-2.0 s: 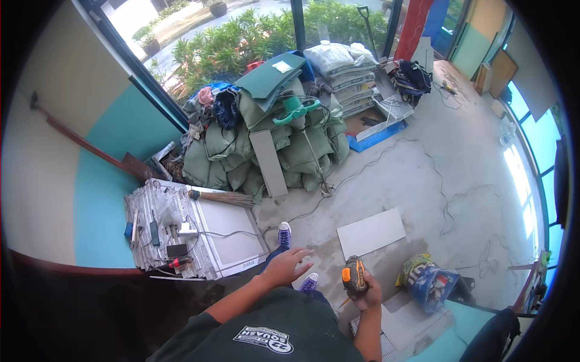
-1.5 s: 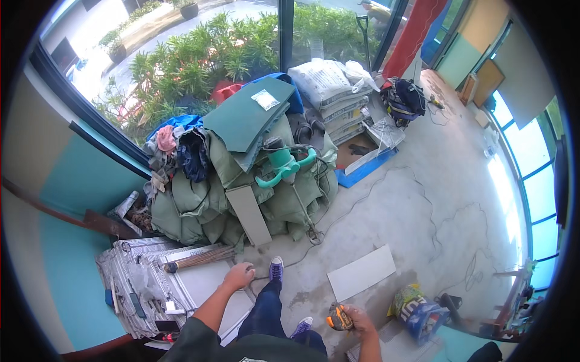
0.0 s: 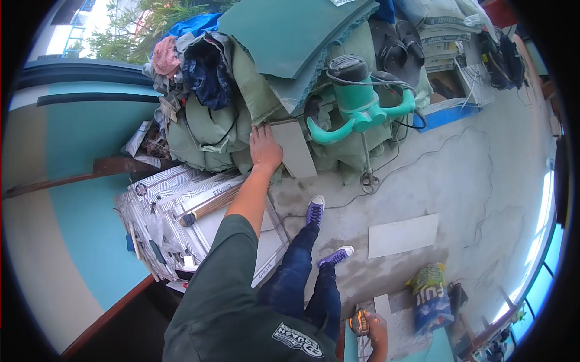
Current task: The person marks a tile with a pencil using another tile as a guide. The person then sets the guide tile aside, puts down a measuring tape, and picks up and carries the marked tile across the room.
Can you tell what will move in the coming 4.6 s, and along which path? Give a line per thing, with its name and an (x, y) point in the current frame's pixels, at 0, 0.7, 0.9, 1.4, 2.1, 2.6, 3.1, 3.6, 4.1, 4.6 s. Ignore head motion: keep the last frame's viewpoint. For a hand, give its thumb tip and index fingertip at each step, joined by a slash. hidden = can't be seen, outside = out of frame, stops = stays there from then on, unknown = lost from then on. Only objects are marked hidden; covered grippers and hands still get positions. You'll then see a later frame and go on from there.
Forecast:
orange and black tape measure: (360, 322) (349, 318) (349, 320) (346, 333) (357, 339) (373, 340) (362, 340) (351, 339) (354, 338) (358, 334)
narrow white tile strips: (293, 149) (291, 179) (294, 194) (302, 200) (341, 247) (323, 252) (314, 249) (331, 246) (339, 243) (342, 244)
left hand: (275, 143)/(264, 120) (275, 185)/(274, 173) (276, 213)/(286, 199) (285, 219)/(282, 209) (329, 268)/(325, 257) (315, 277)/(311, 269) (309, 273)/(306, 265) (327, 270)/(324, 263) (339, 263)/(336, 258) (344, 265)/(341, 262)
right hand: (367, 311)/(364, 314) (357, 308)/(354, 309) (358, 313)/(355, 314) (356, 328)/(350, 327) (371, 335)/(364, 330) (385, 328)/(377, 329) (374, 326)/(368, 325) (363, 326)/(358, 324) (364, 325)/(360, 323) (369, 318)/(362, 315)

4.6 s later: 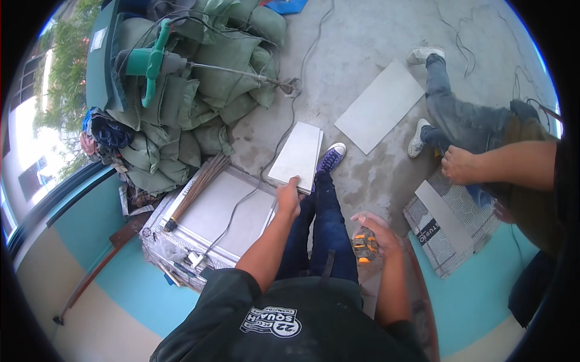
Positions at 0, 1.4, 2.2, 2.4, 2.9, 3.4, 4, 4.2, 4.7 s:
orange and black tape measure: (364, 245) (317, 203) (316, 201) (317, 201) (318, 202) (316, 204) (347, 211) (347, 212) (339, 214)
yellow pencil: hidden (311, 226) (313, 225) (312, 225) (311, 225) (314, 227) (339, 234) (340, 235) (335, 239)
narrow white tile strips: (297, 157) (307, 144) (310, 144) (309, 144) (308, 144) (306, 144) (260, 154) (240, 149) (220, 128)
left hand: (298, 174)/(298, 173) (282, 162)/(286, 163) (281, 161)/(285, 162) (280, 161)/(283, 161) (290, 164)/(290, 164) (300, 166)/(299, 167) (249, 185)/(246, 191) (233, 179)/(226, 181) (213, 153)/(211, 145)
right hand: (362, 216)/(355, 218) (319, 181)/(310, 185) (323, 180)/(313, 183) (321, 180)/(312, 184) (321, 180)/(311, 184) (322, 181)/(312, 186) (351, 191)/(342, 196) (351, 191)/(343, 197) (343, 192)/(336, 198)

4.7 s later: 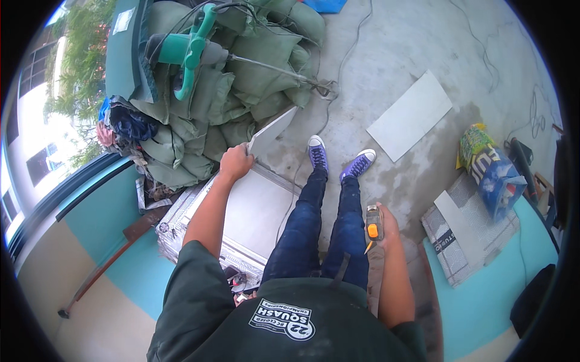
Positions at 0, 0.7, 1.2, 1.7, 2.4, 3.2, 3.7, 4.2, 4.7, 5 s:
orange and black tape measure: (374, 224) (369, 221) (365, 221) (360, 211) (314, 184) (166, 111) (112, 48) (123, 49) (117, 52) (117, 52)
yellow pencil: (369, 247) (363, 244) (359, 243) (355, 232) (329, 202) (347, 195) (353, 201) (344, 194) (328, 182) (321, 173)
narrow white tile strips: (271, 132) (254, 118) (242, 105) stops
left hand: (250, 154)/(248, 145) (232, 124)/(229, 117) (207, 106)/(198, 96) (208, 105)/(197, 99) (310, 180)/(313, 174) (163, 113)/(172, 106) (107, 45)/(113, 47) (119, 52)/(122, 57) (108, 70)/(112, 71) (131, 79)/(140, 78)
right hand: (379, 202)/(372, 207) (373, 197)/(364, 203) (368, 196)/(360, 203) (360, 185)/(351, 191) (325, 155)/(319, 168) (348, 167)/(341, 172) (358, 174)/(352, 180) (351, 167)/(346, 172) (342, 163)/(338, 166) (339, 154)/(333, 162)

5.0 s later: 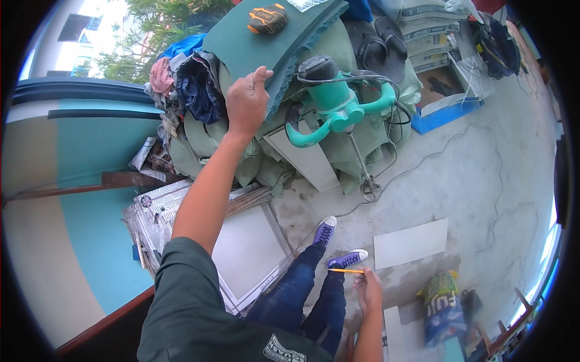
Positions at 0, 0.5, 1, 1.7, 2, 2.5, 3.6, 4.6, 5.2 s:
yellow pencil: (346, 271) (339, 268) (279, 81) (273, 34) (263, 37) (263, 37) hidden hidden hidden
large white tile with pencil marks: (411, 243) (411, 243) (411, 243) (411, 243) (411, 243) (411, 243) (411, 243) (405, 227) (402, 229)
left hand: (265, 70)/(266, 73) (333, 258)/(337, 246) (267, 93)/(264, 88) (263, 43)/(253, 36) (243, 35)/(236, 32) (362, 264)/(365, 242) (429, 274)/(415, 270) (378, 237)/(371, 219) (378, 241)/(374, 229)
right hand: (369, 266)/(359, 267) (359, 258)/(349, 263) (366, 265)/(360, 261) (360, 278)/(356, 274) (359, 278)/(354, 275) (381, 258)/(360, 242) (436, 320)/(441, 303) (372, 256)/(371, 264) (375, 260)/(373, 265)

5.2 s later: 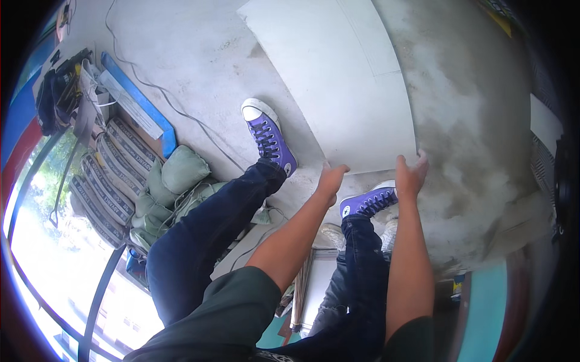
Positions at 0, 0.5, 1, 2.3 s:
large white tile with pencil marks: (343, 81) (341, 97) (260, 30) hidden
left hand: (349, 166)/(339, 156) (302, 190)/(309, 192) (174, 143)/(219, 150) (58, 121)/(66, 109)
right hand: (403, 156)/(422, 149) (418, 202)/(425, 198) unknown

